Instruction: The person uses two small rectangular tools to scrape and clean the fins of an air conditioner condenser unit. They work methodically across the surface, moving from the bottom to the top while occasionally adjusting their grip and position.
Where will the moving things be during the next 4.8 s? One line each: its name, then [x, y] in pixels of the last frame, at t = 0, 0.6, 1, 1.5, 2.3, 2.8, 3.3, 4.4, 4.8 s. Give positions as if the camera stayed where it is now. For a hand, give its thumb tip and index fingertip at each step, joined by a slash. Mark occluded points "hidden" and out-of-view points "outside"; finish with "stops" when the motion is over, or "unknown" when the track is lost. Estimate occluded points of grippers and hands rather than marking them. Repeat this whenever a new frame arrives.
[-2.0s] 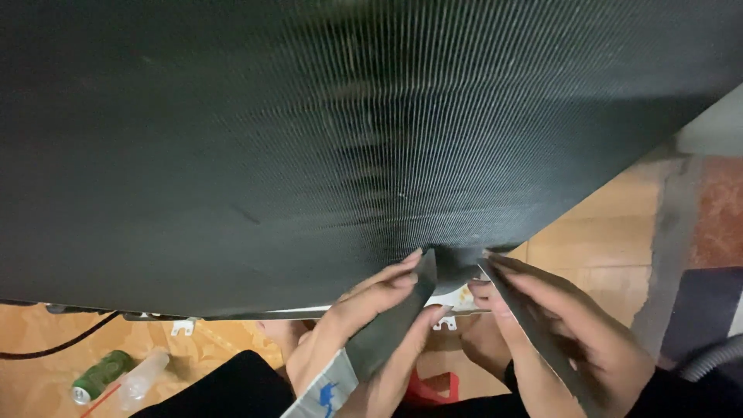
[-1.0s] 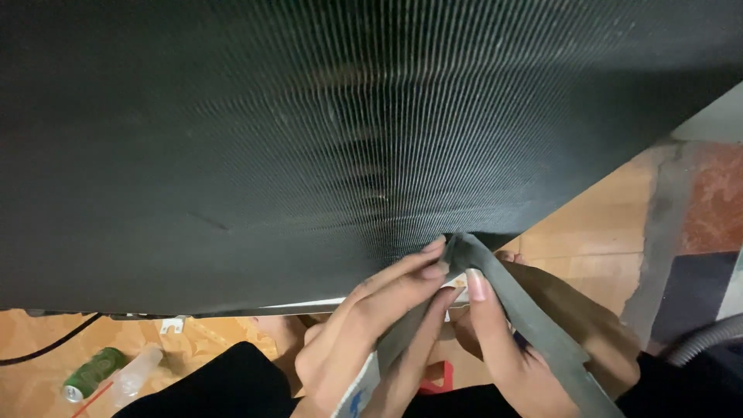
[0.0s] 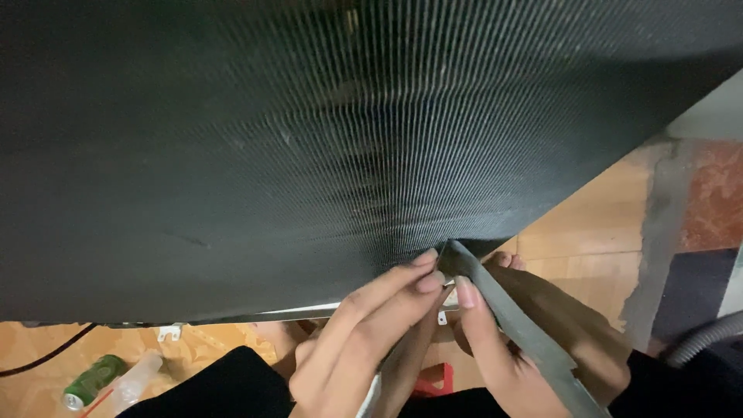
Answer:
plain gray metal scraper: [528, 332] [524, 334] [501, 339] [528, 338] [524, 336] [519, 332] [534, 336] [527, 337] [536, 337]
right hand: [467, 285]/[483, 280] [464, 283]/[481, 281] [459, 301]/[472, 284] [469, 295]/[476, 277] [470, 285]/[482, 279] [463, 286]/[478, 286] [477, 285]/[489, 280] stops

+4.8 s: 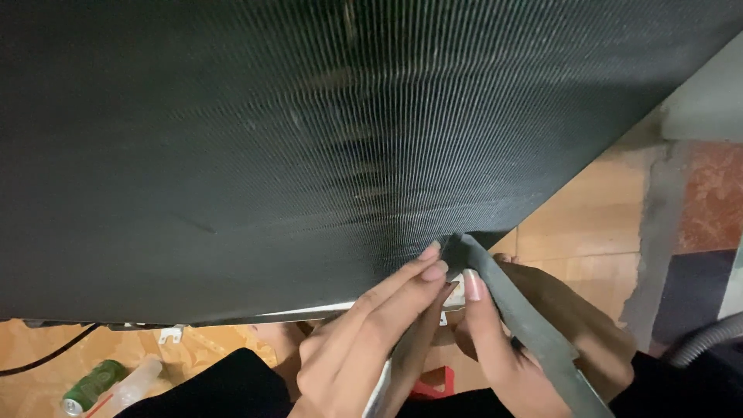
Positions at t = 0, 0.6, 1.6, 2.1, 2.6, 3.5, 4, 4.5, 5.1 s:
plain gray metal scraper: [536, 330] [528, 328] [512, 330] [543, 332] [528, 329] [523, 326] stops
right hand: [472, 281]/[484, 278] [471, 280]/[484, 274] [456, 299]/[466, 286] [478, 286]/[497, 277] [466, 283]/[487, 281] [462, 279]/[480, 281] [457, 278]/[480, 283] [460, 282]/[477, 283] [463, 280]/[484, 282]

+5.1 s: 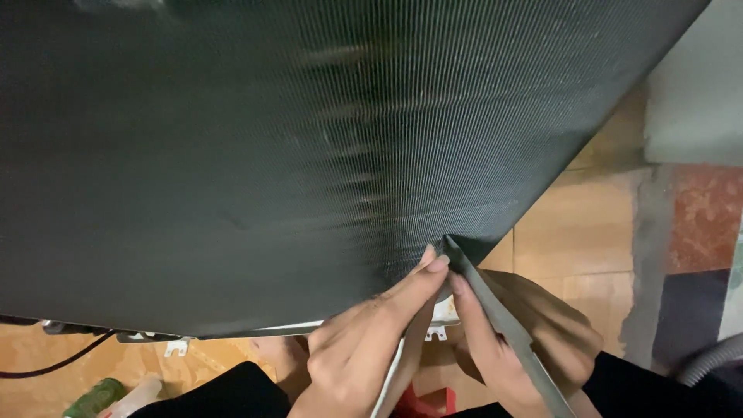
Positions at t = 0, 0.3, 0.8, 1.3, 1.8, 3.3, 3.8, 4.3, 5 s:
flat metal scraper with white and blue label: [404, 334] [404, 347] [373, 346] [287, 349] [264, 337] [276, 362] [278, 364] [277, 372] [274, 365]
plain gray metal scraper: [511, 327] [512, 324] [529, 316] [474, 307] [509, 269] [485, 253] [486, 252] [448, 256] [444, 252]
left hand: [439, 292]/[429, 263] [445, 305]/[440, 277] [426, 307]/[406, 282] [364, 307]/[336, 273] [317, 304]/[302, 266] [336, 328]/[317, 291] [336, 331]/[319, 294] [331, 342]/[317, 299] [333, 334]/[315, 297]
right hand: [456, 281]/[475, 283] [460, 278]/[477, 280] [466, 290]/[485, 271] [444, 305]/[438, 253] [495, 267]/[456, 267] [458, 249]/[455, 228] [482, 225]/[475, 199] [429, 226]/[459, 193] [433, 221]/[462, 178]

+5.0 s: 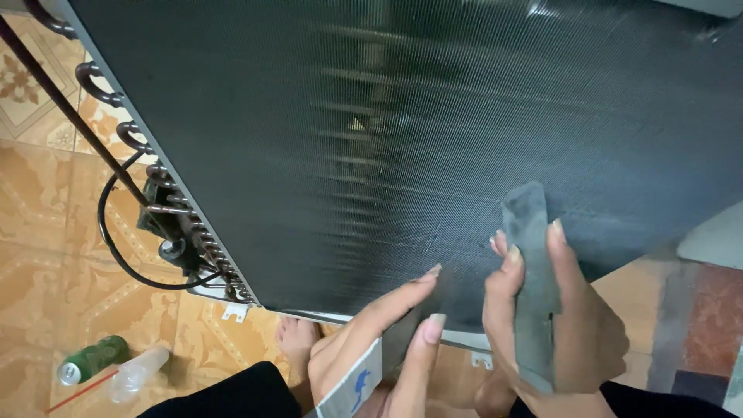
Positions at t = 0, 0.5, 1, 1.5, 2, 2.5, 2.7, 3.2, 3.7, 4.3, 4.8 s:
flat metal scraper with white and blue label: [381, 346] [381, 339] [391, 341] [391, 341] [389, 339] [389, 342] [388, 342] [388, 341] [389, 334] [409, 315] [427, 308]
plain gray metal scraper: [534, 286] [567, 313] [558, 317] [561, 304] [553, 301] [556, 301] [564, 299] [561, 297] [546, 306] [543, 307] [523, 307]
left hand: [438, 331]/[432, 292] [439, 330]/[436, 293] [454, 330]/[442, 286] [452, 331]/[439, 289] [447, 328]/[435, 287] [448, 331]/[435, 289] [448, 334]/[439, 291] [446, 328]/[435, 285] [441, 322]/[431, 275] [436, 283]/[446, 254] [443, 286]/[450, 255]
right hand: [526, 255]/[570, 223] [541, 289]/[564, 263] [541, 278]/[576, 259] [550, 267]/[594, 248] [541, 263]/[576, 232] [544, 264]/[582, 238] [538, 266]/[580, 234] [537, 264]/[570, 226] [535, 271]/[565, 240] [537, 270]/[560, 238] [518, 277]/[544, 252]

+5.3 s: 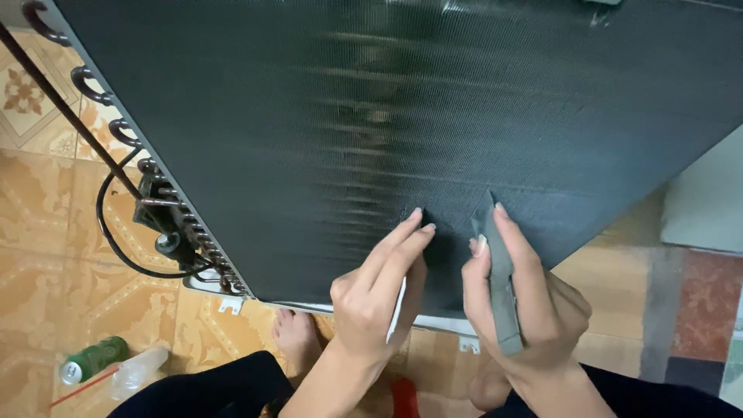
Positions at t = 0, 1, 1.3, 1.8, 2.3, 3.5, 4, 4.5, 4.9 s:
flat metal scraper with white and blue label: [403, 282] [404, 293] [403, 302] [407, 307] [395, 319] [369, 291] [382, 289] [408, 285] [411, 283]
plain gray metal scraper: [499, 272] [499, 270] [500, 270] [503, 268] [529, 287] [458, 287] [504, 291] stops
left hand: [414, 254]/[423, 232] [406, 269]/[413, 244] [401, 273]/[410, 248] [401, 279]/[407, 258] [398, 296]/[406, 277] [395, 275]/[397, 247] [410, 273]/[412, 248] [440, 271]/[444, 242] [443, 269]/[444, 242]
right hand: [493, 243]/[509, 210] [491, 238]/[507, 206] [490, 238]/[505, 199] [495, 240]/[511, 203] [508, 261]/[527, 219] [440, 277]/[443, 255] [479, 279]/[483, 269] stops

